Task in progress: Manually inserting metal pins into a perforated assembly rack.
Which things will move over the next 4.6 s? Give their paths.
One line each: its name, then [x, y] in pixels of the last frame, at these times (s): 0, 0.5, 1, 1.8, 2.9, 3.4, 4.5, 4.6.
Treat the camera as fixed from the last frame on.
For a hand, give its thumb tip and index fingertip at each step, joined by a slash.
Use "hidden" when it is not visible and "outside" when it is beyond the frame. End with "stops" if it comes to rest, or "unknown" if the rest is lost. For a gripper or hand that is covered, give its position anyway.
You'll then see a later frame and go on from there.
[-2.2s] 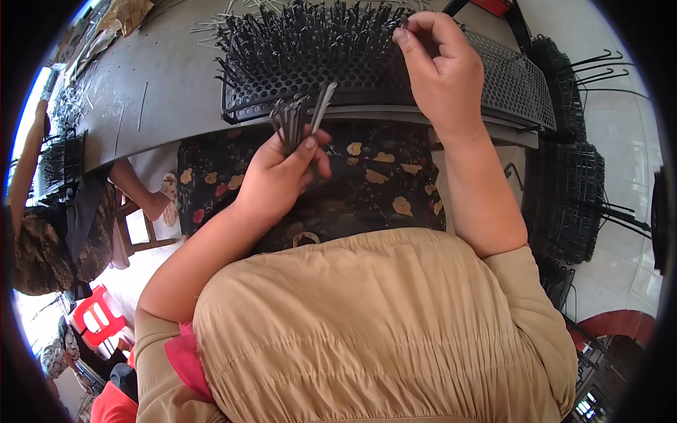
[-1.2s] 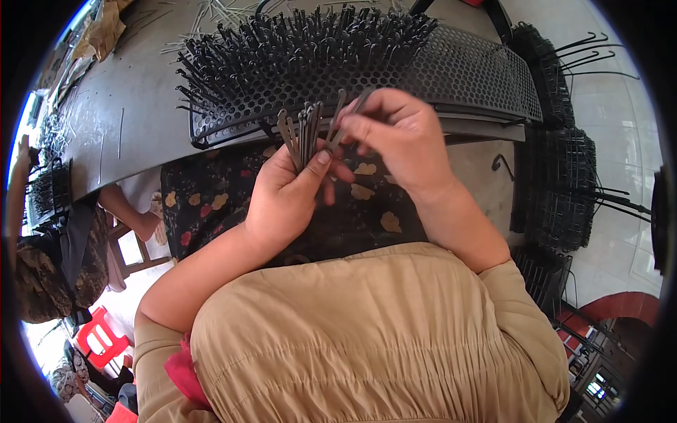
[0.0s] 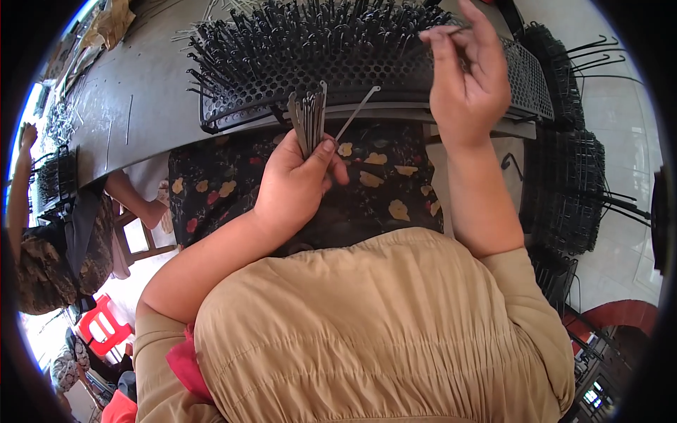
bundle of metal pins: [308, 124] [306, 124] [305, 123] [312, 121] [324, 125] [323, 129] [309, 125] [308, 125]
metal pin: [449, 33] [393, 29] hidden hidden hidden hidden hidden hidden
metal pin: [357, 113] [357, 114] [364, 110] [384, 110] hidden hidden hidden hidden
metal pin: [322, 109] [322, 110] [326, 105] [343, 104] [380, 102] [399, 46] hidden hidden
metal pin: hidden hidden hidden hidden hidden [354, 122] [366, 116] [383, 110]
left hand: [328, 141]/[331, 143] [327, 141]/[333, 146] [330, 141]/[338, 143] [336, 143]/[352, 142] [339, 143]/[356, 140] [338, 148]/[349, 147] [335, 144]/[334, 141] [332, 143]/[331, 140]
right hand: [431, 36]/[451, 5] [401, 29]/[392, 1] [417, 68]/[417, 41] [397, 94]/[395, 57] [393, 83]/[404, 44] [410, 45]/[410, 37] [372, 109]/[379, 89] [416, 75]/[441, 45]

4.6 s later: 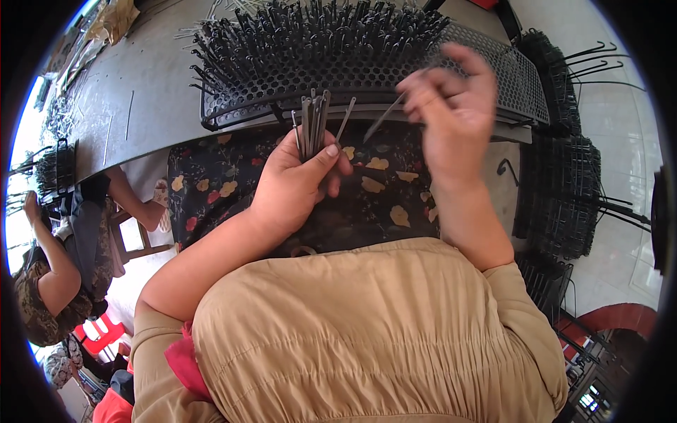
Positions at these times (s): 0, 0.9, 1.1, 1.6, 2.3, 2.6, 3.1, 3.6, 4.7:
bundle of metal pins: [311, 127] [321, 127] [327, 128] [310, 127] [198, 164] [198, 163] [199, 156] [201, 155] [207, 156]
metal pin: [346, 118] [368, 114] [467, 50] hidden hidden hidden hidden hidden hidden
metal pin: hidden hidden [351, 125] [343, 120] [197, 65] [186, 92] hidden hidden hidden
metal pin: hidden hidden hidden [334, 118] [223, 146] [221, 142] [200, 76] [205, 69] hidden
left hand: [335, 146]/[334, 143] [330, 141]/[340, 143] [335, 148]/[346, 153] [325, 146]/[335, 148] [219, 174]/[227, 166] [218, 168]/[226, 163] [219, 165]/[228, 161] [220, 163]/[230, 161] [225, 163]/[236, 162]
right hand: [420, 81]/[445, 52] [377, 102]/[380, 90] [460, 54]/[497, 39] [420, 62]/[424, 51] [206, 69]/[191, 48] [204, 87]/[185, 83] [205, 65]/[214, 36] [212, 70]/[201, 60] [218, 127]/[224, 105]

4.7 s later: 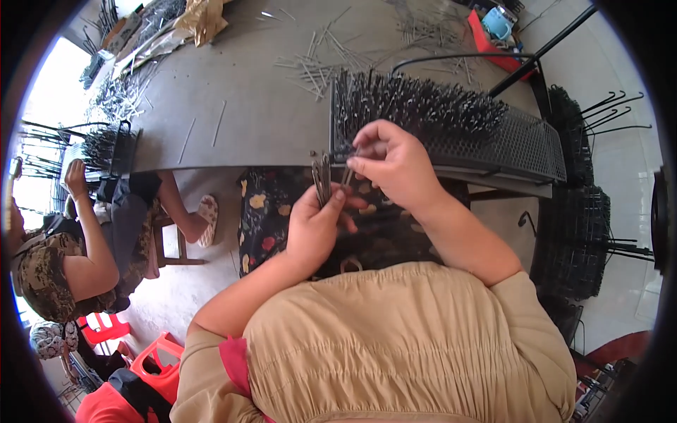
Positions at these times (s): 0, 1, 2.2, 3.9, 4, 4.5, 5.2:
bundle of metal pins: [322, 180] [337, 172] [340, 176] [332, 173] [332, 174] [328, 173] [333, 177]
left hand: [340, 189]/[347, 191] [348, 189]/[354, 194] [352, 188]/[365, 180] [347, 186]/[351, 188] [347, 186]/[350, 189] [344, 184]/[348, 186] [350, 187]/[354, 187]
right hand: [350, 159]/[356, 142] [389, 107]/[402, 95] [394, 122]/[386, 96] [395, 101]/[411, 89] [399, 98]/[414, 87] [391, 113]/[393, 101] [378, 139]/[377, 122]

